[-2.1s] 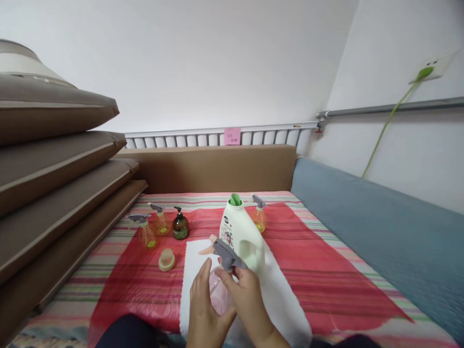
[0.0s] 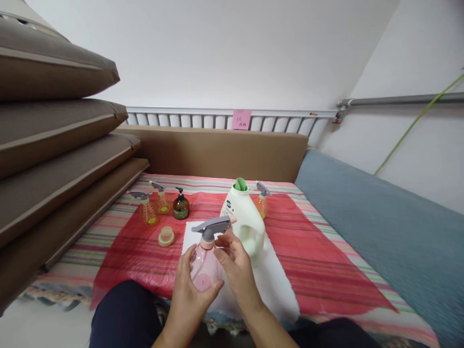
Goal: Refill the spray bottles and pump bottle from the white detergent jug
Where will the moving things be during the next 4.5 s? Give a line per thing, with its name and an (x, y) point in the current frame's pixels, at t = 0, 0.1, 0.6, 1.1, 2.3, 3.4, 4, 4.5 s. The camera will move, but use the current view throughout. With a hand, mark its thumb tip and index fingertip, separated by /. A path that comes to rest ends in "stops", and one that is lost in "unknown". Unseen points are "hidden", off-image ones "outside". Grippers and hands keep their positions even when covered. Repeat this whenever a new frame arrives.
pink translucent spray bottle: (205, 268) (206, 268) (206, 270) (196, 271) (181, 284) (204, 257) (207, 260) (208, 260)
grey and pink trigger spray head: (212, 228) (221, 232) (204, 222) (213, 200) (193, 226) stops
white detergent jug: (242, 217) (242, 217) (242, 217) (242, 217) (242, 217) (266, 235) (283, 265) (269, 261)
left hand: (215, 279)/(195, 247) (215, 276)/(198, 246) (214, 281)/(196, 249) (205, 283)/(190, 252) (187, 295)/(171, 268) (212, 271)/(199, 243) (215, 273)/(203, 245) (216, 273)/(203, 244)
right hand: (214, 245)/(218, 235) (206, 249)/(214, 241) (208, 240)/(208, 235) (210, 216)/(212, 211) (211, 253)/(206, 248) (276, 231)/(280, 230) (289, 253)/(288, 243) (276, 251)/(276, 240)

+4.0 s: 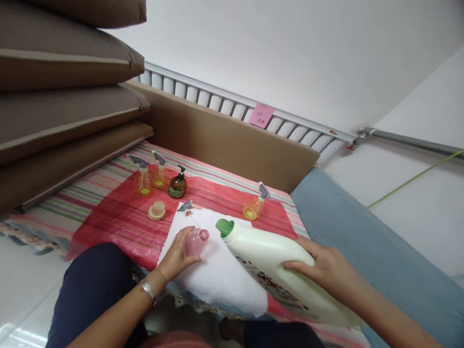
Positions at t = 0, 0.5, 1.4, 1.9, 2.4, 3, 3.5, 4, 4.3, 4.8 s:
white detergent jug: (284, 272) (271, 264) (272, 257) (274, 256) stops
right hand: (285, 260)/(284, 249) (271, 254)/(273, 244) (271, 249)/(277, 239) (270, 247)/(276, 237) (270, 247)/(278, 238) (270, 246)/(277, 237) (270, 247)/(278, 239) (270, 245)/(274, 236) stops

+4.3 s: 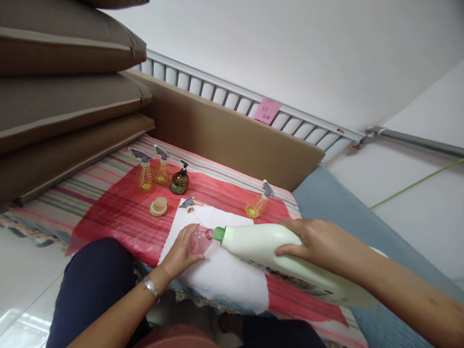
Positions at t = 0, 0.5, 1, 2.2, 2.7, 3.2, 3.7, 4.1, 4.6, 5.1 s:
pink translucent spray bottle: (199, 241) (199, 240) (199, 241) (200, 240) (199, 241) (199, 241) (197, 239) (188, 234) (138, 223) (135, 224)
white detergent jug: (286, 259) (287, 259) (287, 259) (289, 258) (290, 258) (288, 263) (270, 270) (250, 223) (237, 201) (236, 200)
left hand: (205, 256)/(200, 225) (205, 256)/(200, 225) (205, 256)/(200, 225) (204, 255)/(199, 225) (204, 255)/(199, 225) (203, 254)/(199, 225) (201, 250)/(196, 224) (193, 245)/(184, 218) (141, 230)/(128, 209) (140, 231)/(127, 210)
right hand: (278, 247)/(281, 238) (279, 246)/(282, 237) (278, 246)/(283, 238) (278, 248)/(283, 237) (278, 247)/(281, 235) (278, 250)/(284, 241) (276, 258)/(275, 251) (270, 224)/(272, 227) (241, 204)/(246, 208) (245, 207)/(245, 208)

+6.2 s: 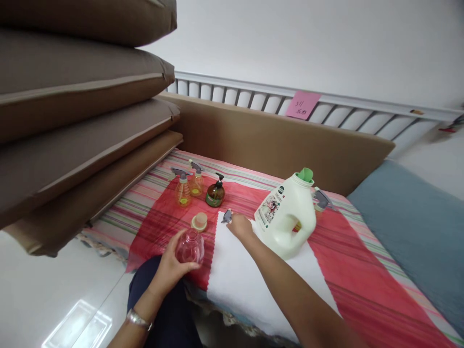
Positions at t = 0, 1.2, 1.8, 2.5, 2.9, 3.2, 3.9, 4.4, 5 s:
pink translucent spray bottle: (190, 248) (248, 270) (248, 271) (247, 272) (248, 270) (249, 271) (248, 275) (253, 286) (249, 272)
grey and pink trigger spray head: (228, 217) (281, 246) (275, 252) (266, 250) (270, 252) (271, 252) (267, 253) (257, 253) (259, 249)
left hand: (197, 262)/(185, 231) (257, 292)/(244, 249) (258, 295)/(243, 249) (259, 297)/(244, 249) (258, 296)/(244, 250) (259, 297)/(244, 249) (260, 303)/(245, 250) (264, 264)/(259, 257) (257, 256)/(252, 242)
right hand: (227, 218)/(229, 218) (280, 259)/(278, 246) (269, 264)/(267, 251) (264, 262)/(262, 251) (267, 265)/(264, 253) (262, 263)/(261, 252) (256, 261)/(255, 246) (250, 264)/(249, 249) (233, 280)/(253, 246)

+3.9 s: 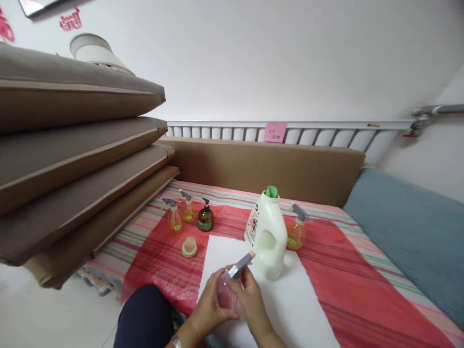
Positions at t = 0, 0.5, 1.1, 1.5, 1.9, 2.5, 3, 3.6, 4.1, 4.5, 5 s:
grey and pink trigger spray head: (239, 267) (229, 267) (229, 263) (225, 269) (225, 264) (229, 269) (230, 275) (234, 265) (235, 262) (239, 267) (233, 271)
left hand: (236, 321)/(224, 268) (235, 276)/(230, 271) (227, 268)/(226, 257) (232, 276)/(228, 268) (231, 274)/(230, 261) (228, 279)/(227, 267) (232, 291)/(226, 269) stops
right hand: (229, 276)/(231, 262) (224, 279)/(225, 265) (214, 300)/(233, 263) (216, 296)/(224, 267) (220, 301)/(226, 265) (233, 276)/(226, 263) (225, 284)/(220, 272) (228, 274)/(224, 263) (226, 270)/(226, 261) (227, 273)/(228, 265) (234, 281)/(228, 273)

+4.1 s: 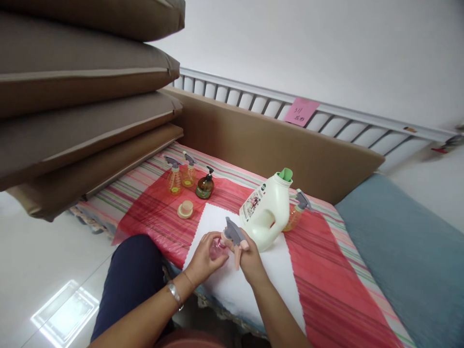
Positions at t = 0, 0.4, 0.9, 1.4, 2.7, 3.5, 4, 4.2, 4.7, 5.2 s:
pink translucent spray bottle: (218, 248) (217, 248) (217, 249) (215, 255) (220, 255) (216, 259) (217, 257) (217, 254) (215, 248) (215, 249)
grey and pink trigger spray head: (234, 233) (236, 237) (230, 240) (228, 238) (220, 231) (220, 234) (224, 234) stops
left hand: (223, 255)/(224, 238) (223, 255)/(224, 236) (225, 255)/(224, 235) (213, 236)/(218, 228) (207, 232)/(204, 216) (221, 245)/(219, 231) (221, 247)/(221, 235) (222, 249)/(220, 238) (223, 247)/(220, 237) (227, 253)/(224, 238)
right hand: (225, 238)/(225, 230) (224, 240)/(226, 234) (229, 248)/(226, 241) (223, 244)/(225, 240) (216, 243)/(222, 233) (218, 242)/(222, 234) (226, 246)/(232, 222) (225, 244)/(220, 233) (222, 242)/(223, 237) (223, 244)/(224, 241)

